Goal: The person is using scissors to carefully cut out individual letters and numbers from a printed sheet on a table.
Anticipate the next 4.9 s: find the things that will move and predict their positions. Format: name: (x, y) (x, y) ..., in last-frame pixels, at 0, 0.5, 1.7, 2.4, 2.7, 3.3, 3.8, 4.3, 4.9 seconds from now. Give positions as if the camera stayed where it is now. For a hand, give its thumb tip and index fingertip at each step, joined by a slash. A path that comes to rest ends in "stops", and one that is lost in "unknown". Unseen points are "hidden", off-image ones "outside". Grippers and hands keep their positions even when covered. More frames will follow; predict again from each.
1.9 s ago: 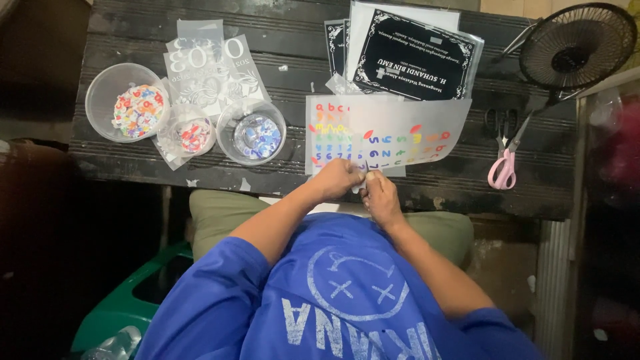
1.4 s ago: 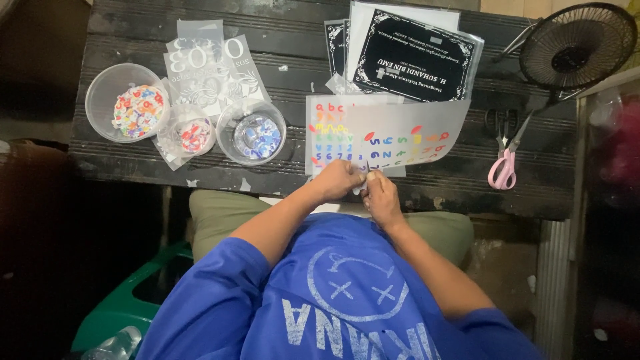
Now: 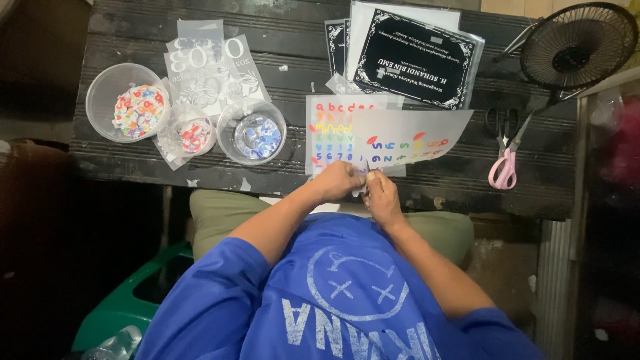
small metal scissors: (366, 174) (365, 174) (367, 173) (366, 174) (366, 175) (367, 175) (368, 179) (399, 177) (411, 176)
translucent sheet of colorful letters and numbers: (408, 141) (408, 145) (410, 149) (410, 151) (410, 153) (412, 158) (414, 177) (385, 179) (385, 179)
small film strip with purple characters: hidden hidden hidden hidden hidden (358, 178) (359, 181) (325, 167) (327, 171)
left hand: (363, 184)/(357, 188) (360, 187)/(353, 190) (359, 187)/(352, 188) (359, 192)/(352, 191) (360, 193)/(353, 192) (360, 195)/(353, 193) (358, 194)/(352, 192) (332, 175)/(332, 173) (333, 180)/(332, 186)
right hand: (371, 171)/(365, 190) (369, 173)/(365, 191) (371, 173)/(365, 189) (371, 171)/(365, 191) (370, 171)/(364, 192) (371, 171)/(365, 190) (374, 171)/(370, 185) (391, 181)/(396, 174) (411, 182)/(413, 176)

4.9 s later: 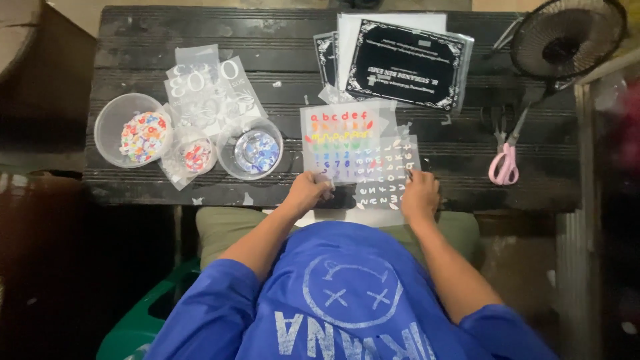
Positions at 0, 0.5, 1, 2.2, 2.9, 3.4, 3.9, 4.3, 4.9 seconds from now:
small metal scissors: (410, 177) (407, 175) (386, 172) (364, 182) stops
translucent sheet of colorful letters and numbers: (385, 181) (363, 176) stops
small film strip with purple characters: (324, 178) (336, 169) (356, 177) (350, 161) stops
left hand: (331, 186)/(330, 193) (337, 179)/(335, 173) (348, 181)/(347, 181) (339, 160)/(341, 157) (351, 167)/(353, 167) stops
right hand: (410, 183)/(412, 177) (405, 172)/(405, 168) (368, 169)/(367, 171) (368, 176)/(354, 177) (365, 176)/(353, 183) (365, 175)/(357, 188) stops

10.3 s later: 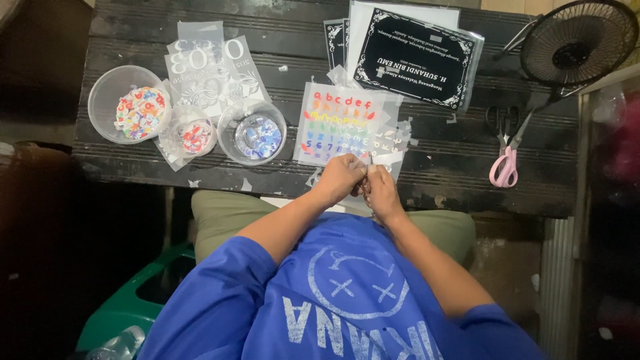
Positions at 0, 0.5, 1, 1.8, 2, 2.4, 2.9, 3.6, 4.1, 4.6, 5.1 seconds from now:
small metal scissors: (370, 170) (370, 170) (370, 170) (370, 170) (370, 170) (373, 168) (385, 172) (378, 178) (380, 180) (387, 174) (380, 180)
small film strip with purple characters: (360, 165) (360, 166) (360, 166) (360, 167) (360, 167) (362, 170) (351, 167) (349, 177) (358, 176) (363, 179) (355, 158)
left hand: (364, 172)/(366, 172) (365, 173)/(365, 174) (367, 175)/(365, 175) (369, 172)/(366, 175) (369, 173)/(365, 175) (366, 179)/(364, 177) (353, 172)/(351, 166) (348, 159)/(345, 149) (356, 163)/(354, 161) (358, 180)/(356, 174) (346, 159)/(346, 159)
right hand: (371, 164)/(365, 184) (372, 165)/(367, 184) (370, 165)/(365, 187) (374, 166)/(367, 184) (374, 164)/(367, 185) (375, 161)/(369, 182) (375, 171)/(372, 169) (360, 182)/(362, 181) (364, 177)/(367, 177) (372, 173)/(372, 175) (380, 173)/(368, 175)

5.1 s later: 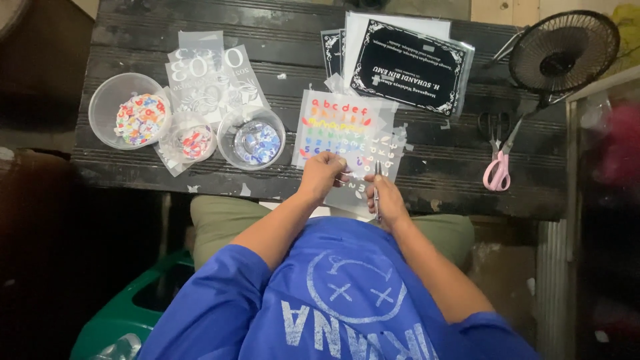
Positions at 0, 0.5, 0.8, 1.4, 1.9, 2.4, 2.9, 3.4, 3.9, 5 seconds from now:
small metal scissors: (377, 184) (364, 185) (361, 181) stops
small film strip with purple characters: (353, 162) (354, 164) (353, 157) (360, 168) (363, 168) (364, 167) (364, 167) (365, 168) (365, 170) (361, 173)
left hand: (344, 162)/(343, 163) (346, 161)/(341, 159) (345, 160)/(340, 158) (352, 173)/(351, 170) (354, 169)/(354, 171) (355, 170)/(356, 170) (355, 170)/(356, 172) (356, 172)/(356, 174) (358, 172)/(356, 176) (361, 173)/(357, 176)
right hand: (377, 177)/(366, 180) (365, 178)/(352, 185) (365, 175)/(350, 182) (362, 175)/(357, 198) stops

